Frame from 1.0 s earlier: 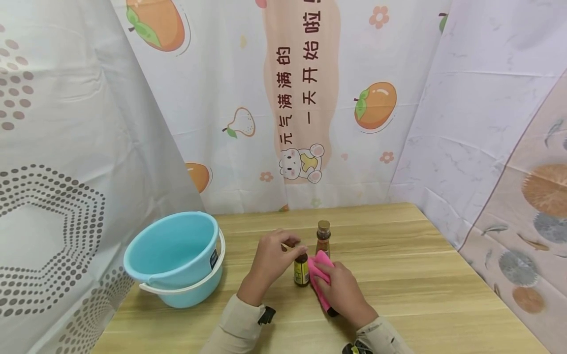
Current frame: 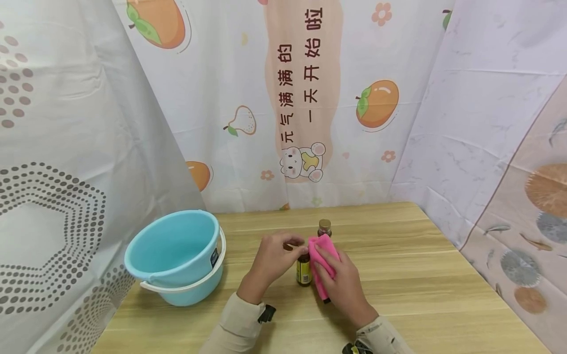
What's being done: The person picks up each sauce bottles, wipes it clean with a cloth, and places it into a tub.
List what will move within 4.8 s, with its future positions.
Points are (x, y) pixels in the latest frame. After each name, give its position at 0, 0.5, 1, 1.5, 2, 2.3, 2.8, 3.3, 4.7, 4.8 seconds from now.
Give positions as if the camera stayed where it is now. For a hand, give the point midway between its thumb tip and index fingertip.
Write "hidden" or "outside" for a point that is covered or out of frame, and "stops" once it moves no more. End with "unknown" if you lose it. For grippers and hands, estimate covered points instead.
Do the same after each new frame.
pink cloth: (321, 261) (320, 267) (321, 274) (320, 274) (318, 262) (317, 257) (317, 261) (319, 269) (318, 258) (318, 257)
right hand: (313, 259) (313, 264) (313, 272) (313, 272) (310, 258) (309, 254) (310, 259) (310, 267) (311, 255) (311, 254)

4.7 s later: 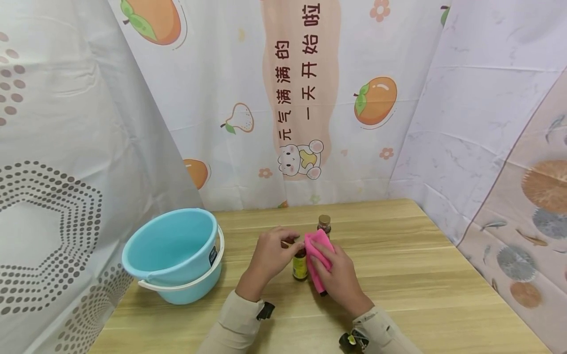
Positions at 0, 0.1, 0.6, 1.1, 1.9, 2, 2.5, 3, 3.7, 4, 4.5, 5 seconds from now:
pink cloth: (316, 256) (316, 254) (316, 258) (317, 265) (318, 269) (318, 268) (317, 261) (317, 256) (317, 264) stops
right hand: (309, 253) (309, 251) (309, 254) (310, 263) (310, 266) (310, 265) (310, 257) (311, 254) (310, 261) stops

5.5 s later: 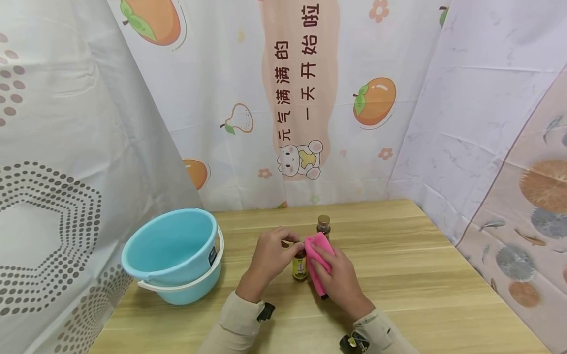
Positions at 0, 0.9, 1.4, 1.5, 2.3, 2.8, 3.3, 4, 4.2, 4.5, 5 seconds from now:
right hand: (309, 256) (309, 262) (309, 268) (309, 268) (309, 261) (309, 256) (310, 261) (310, 269) (311, 268) (310, 267) (310, 257)

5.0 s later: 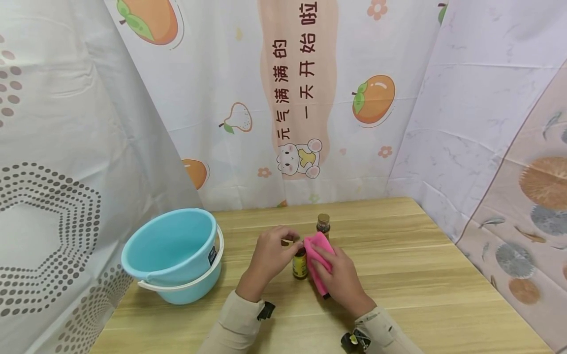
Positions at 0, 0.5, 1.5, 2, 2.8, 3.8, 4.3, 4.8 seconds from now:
right hand: (310, 256) (310, 257) (311, 267) (310, 261) (310, 256) (310, 267) (309, 263) (310, 254)

